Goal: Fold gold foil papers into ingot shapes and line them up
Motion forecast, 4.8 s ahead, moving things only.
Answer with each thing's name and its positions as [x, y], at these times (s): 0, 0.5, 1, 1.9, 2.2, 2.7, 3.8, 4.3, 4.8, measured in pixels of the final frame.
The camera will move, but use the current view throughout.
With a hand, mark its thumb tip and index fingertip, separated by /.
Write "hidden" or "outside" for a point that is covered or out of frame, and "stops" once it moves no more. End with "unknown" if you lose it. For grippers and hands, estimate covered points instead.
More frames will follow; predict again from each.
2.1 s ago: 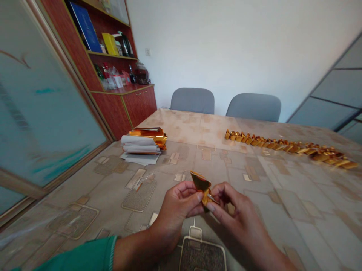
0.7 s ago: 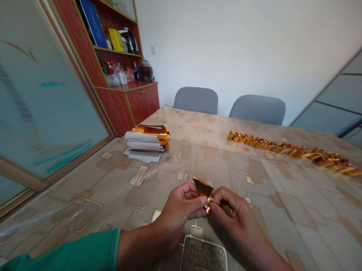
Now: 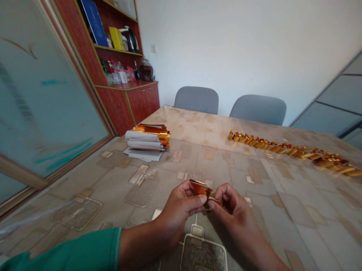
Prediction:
folded gold foil paper: [204, 192] [204, 191] [205, 191] [203, 186] [204, 185] [210, 208] [213, 211] [210, 211] [208, 201]
left hand: [212, 199]/[205, 190] [211, 195]/[205, 188] [213, 195]/[207, 189] [209, 189]/[203, 182] [211, 189]/[203, 181] [213, 213]/[206, 193] [210, 198]/[204, 193] [213, 198]/[199, 196] [214, 200]/[199, 200]
right hand: [209, 200]/[216, 205] [208, 202]/[212, 211] [208, 201]/[215, 212] [210, 199]/[217, 212] [211, 195]/[218, 212] [220, 209]/[208, 208] [221, 208]/[211, 197] [216, 217]/[207, 214] [209, 216]/[208, 216]

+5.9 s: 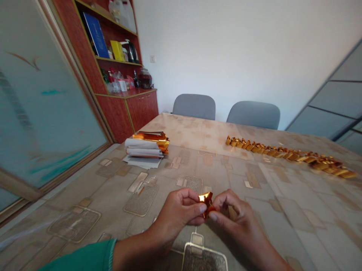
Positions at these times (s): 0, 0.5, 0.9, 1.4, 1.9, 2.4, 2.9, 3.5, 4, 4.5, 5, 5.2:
left hand: [213, 205]/[201, 205] [214, 203]/[205, 207] [215, 216]/[207, 214] [213, 203]/[200, 205] [210, 203]/[202, 204] [215, 208]/[204, 208] [214, 204]/[201, 206] [212, 202]/[201, 203] [212, 202]/[206, 204] [215, 207]/[204, 209] [214, 204]/[202, 204] [215, 206]/[202, 206]
right hand: [208, 211]/[215, 216] [211, 206]/[216, 214] [209, 210]/[213, 220] [212, 207]/[210, 210] [212, 206]/[215, 215] [211, 210]/[218, 219] [219, 201]/[216, 215] [211, 207]/[208, 217] [212, 208]/[213, 218] [212, 205]/[214, 217] [212, 205]/[215, 214] [209, 206]/[216, 218]

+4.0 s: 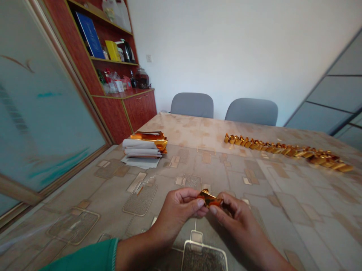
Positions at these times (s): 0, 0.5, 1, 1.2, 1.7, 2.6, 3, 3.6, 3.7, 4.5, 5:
folded gold foil paper: [210, 199] [206, 204] [208, 201] [207, 205] [209, 196] [212, 197] [212, 199] [216, 213] [217, 215] [215, 233] [221, 223]
left hand: [210, 200]/[204, 201] [213, 205]/[203, 206] [212, 201]/[201, 202] [213, 203]/[200, 204] [214, 203]/[205, 209] [210, 198]/[202, 201] [212, 200]/[203, 202] [211, 206]/[205, 210] [212, 210]/[206, 210] [217, 227]/[207, 221] [213, 218]/[204, 217]
right hand: [210, 205]/[212, 215] [210, 203]/[213, 214] [211, 202]/[214, 211] [207, 204]/[215, 215] [213, 202]/[214, 213] [211, 202]/[211, 210] [209, 203]/[208, 209] [221, 200]/[213, 214] [220, 203]/[211, 212] [225, 215]/[228, 242] [225, 208]/[233, 235]

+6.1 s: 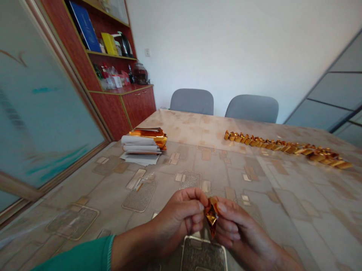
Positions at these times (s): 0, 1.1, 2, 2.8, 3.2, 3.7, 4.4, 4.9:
folded gold foil paper: [212, 215] [210, 214] [207, 211] [213, 220] [208, 213] [217, 195] [214, 211] [212, 206]
left hand: [211, 209]/[204, 207] [215, 202]/[203, 203] [211, 210]/[202, 203] [211, 215]/[214, 206] [216, 217]/[210, 204] [209, 209]/[212, 185] [209, 213]/[211, 193] [210, 201]/[211, 198]
right hand: [218, 205]/[222, 220] [218, 205]/[221, 222] [214, 211]/[207, 213] [223, 226]/[216, 221] [217, 213]/[210, 215] [226, 202]/[221, 202] [225, 214]/[216, 220] [224, 201]/[214, 212]

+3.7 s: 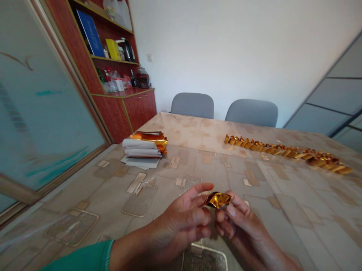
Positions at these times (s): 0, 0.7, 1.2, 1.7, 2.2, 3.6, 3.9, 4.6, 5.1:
folded gold foil paper: [218, 200] [215, 217] [212, 211] [211, 214] [211, 221] [212, 216] [212, 218] [206, 221] [212, 222]
left hand: [209, 215]/[212, 190] [210, 219]/[212, 199] [210, 207]/[211, 203] [211, 208]/[208, 200] [209, 215]/[208, 205] [211, 213]/[209, 206] [210, 214]/[209, 203] [209, 214]/[207, 210] [212, 221]/[210, 209]
right hand: [227, 207]/[222, 208] [226, 220]/[217, 227] [225, 206]/[215, 218] [219, 211]/[215, 216] [218, 215]/[212, 213] [221, 214]/[218, 210] [220, 215]/[217, 210] [213, 216]/[215, 217] [222, 216]/[221, 214]

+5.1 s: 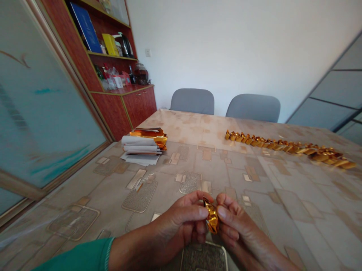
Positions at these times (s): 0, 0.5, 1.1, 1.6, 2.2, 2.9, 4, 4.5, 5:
folded gold foil paper: [211, 217] [209, 210] [213, 208] [213, 205] [207, 203] [211, 207] [209, 204] [212, 201] [211, 206]
left hand: [212, 216]/[210, 204] [210, 218]/[210, 201] [212, 210]/[211, 199] [210, 219]/[212, 195] [208, 213]/[203, 201] [211, 217]/[209, 205] [213, 217]/[206, 197] [209, 203]/[204, 206] unknown
right hand: [221, 211]/[221, 209] [217, 204]/[218, 206] [222, 205]/[222, 204] [221, 203]/[218, 200] [216, 216]/[214, 206] [208, 220]/[199, 209] [211, 217]/[206, 215] [218, 211]/[212, 210] [213, 221]/[203, 212]

